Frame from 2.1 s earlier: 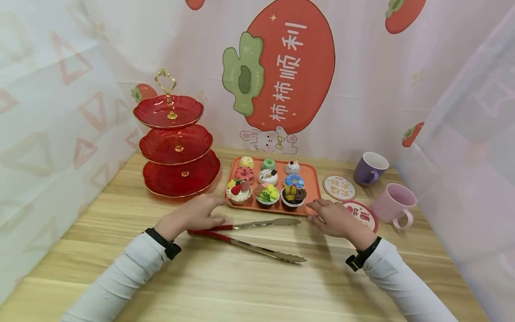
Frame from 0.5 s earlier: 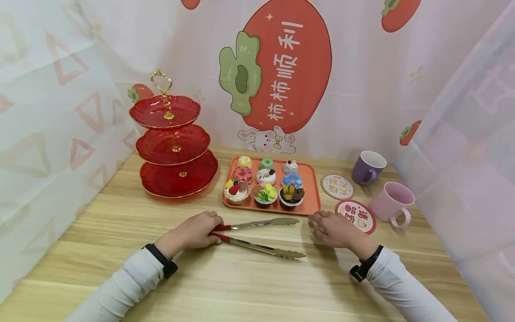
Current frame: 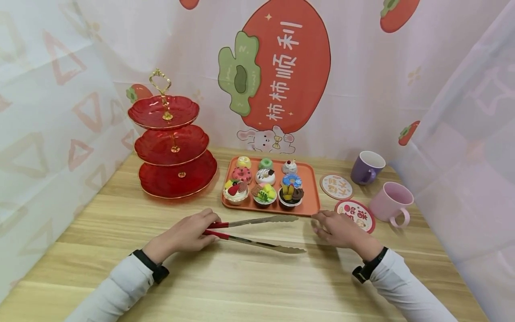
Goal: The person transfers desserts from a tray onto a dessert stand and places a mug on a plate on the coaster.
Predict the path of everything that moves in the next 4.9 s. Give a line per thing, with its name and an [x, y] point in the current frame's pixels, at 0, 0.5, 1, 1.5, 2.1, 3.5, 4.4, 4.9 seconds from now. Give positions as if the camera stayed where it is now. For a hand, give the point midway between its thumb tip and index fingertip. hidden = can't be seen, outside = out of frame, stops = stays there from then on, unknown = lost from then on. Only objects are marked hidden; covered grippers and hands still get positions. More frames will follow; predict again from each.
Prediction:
metal tongs with red handles: [245, 232] [230, 223] [207, 210] [192, 204] [192, 204] [200, 205] [199, 203] [193, 198]
left hand: [214, 234] [195, 229] [173, 222] [157, 219] [155, 218] [166, 219] [164, 219] [158, 217]
right hand: [310, 224] [311, 223] [311, 224] [309, 225] [311, 226] [314, 204] stops

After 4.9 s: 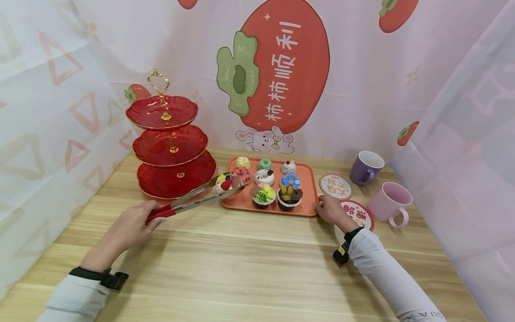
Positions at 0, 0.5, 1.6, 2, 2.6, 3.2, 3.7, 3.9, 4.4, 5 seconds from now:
metal tongs with red handles: [192, 199] [178, 190] [175, 182] [175, 181] [176, 180] [175, 182] [174, 188] [172, 191] [165, 196] [164, 199]
strawberry cream cupcake: [228, 185] [212, 171] [196, 165] stops
left hand: [156, 218] [145, 212] [143, 204] [146, 202] [150, 204] [150, 208] [149, 212] [147, 217] [140, 222] [136, 227]

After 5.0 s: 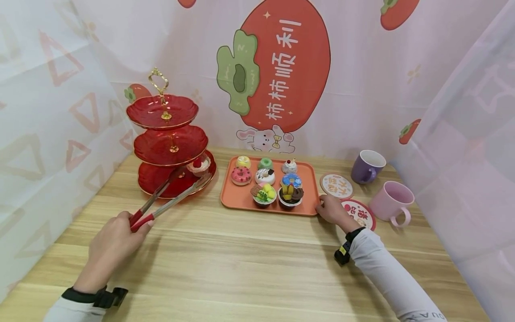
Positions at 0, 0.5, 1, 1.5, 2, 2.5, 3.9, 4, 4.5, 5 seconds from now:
metal tongs with red handles: [164, 199] [170, 207] [184, 206] [195, 209] [206, 209] [216, 209] [226, 208] [226, 208] [218, 207] [201, 204]
green and yellow topped cupcake: [264, 194] [264, 194] [264, 194] [264, 194] [264, 194] [264, 194] [264, 195] [264, 195] [256, 192] [240, 184]
left hand: [136, 227] [143, 229] [155, 228] [164, 229] [174, 229] [183, 225] [199, 223] [198, 224] [187, 224] [171, 222]

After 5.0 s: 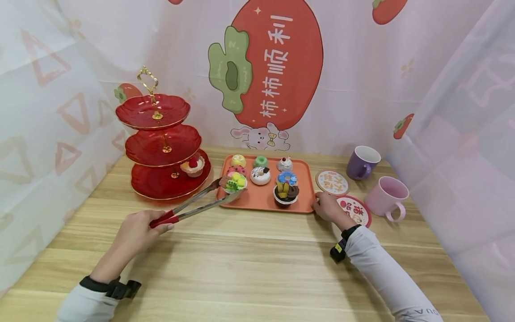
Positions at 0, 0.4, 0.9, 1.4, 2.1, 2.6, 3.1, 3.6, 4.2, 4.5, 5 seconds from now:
metal tongs with red handles: [195, 205] [179, 205] [165, 205] [160, 207] [135, 207] [124, 204] [118, 203] [116, 201] [116, 203] [115, 205] [109, 206]
green and yellow topped cupcake: [235, 183] [222, 178] [207, 176] [204, 176] [177, 174] [164, 174] [156, 175] [152, 174] [152, 173] [152, 173] [148, 174]
left hand: [165, 224] [152, 222] [138, 224] [133, 226] [105, 229] [91, 228] [89, 227] [89, 227] [90, 231] [88, 232] [84, 231]

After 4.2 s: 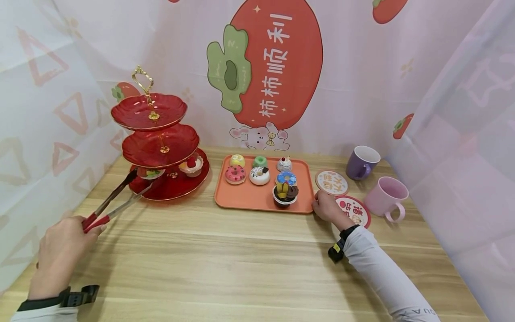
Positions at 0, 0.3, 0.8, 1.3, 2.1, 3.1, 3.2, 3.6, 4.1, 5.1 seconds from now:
metal tongs with red handles: [113, 204] [112, 206] [106, 207] [101, 212] [118, 218] [159, 212] [163, 211] [180, 209] [201, 210] [233, 210]
left hand: [87, 232] [84, 233] [81, 233] [76, 239] [91, 248] [130, 235] [134, 232] [152, 228] [170, 227] [205, 224]

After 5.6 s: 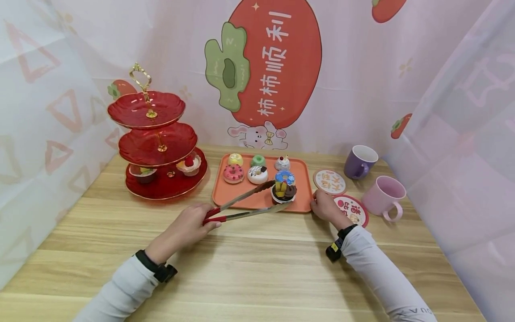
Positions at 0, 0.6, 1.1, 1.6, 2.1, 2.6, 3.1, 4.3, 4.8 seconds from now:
metal tongs with red handles: [242, 207] [243, 207] [243, 207] [243, 207] [234, 203] [215, 192] [201, 193] [166, 195] [150, 201]
chocolate cupcake: [283, 193] [283, 193] [283, 192] [283, 192] [275, 187] [254, 171] [237, 167] [204, 164] [187, 167]
left hand: [213, 221] [215, 221] [213, 223] [213, 222] [204, 221] [184, 213] [170, 213] [136, 220] [119, 228]

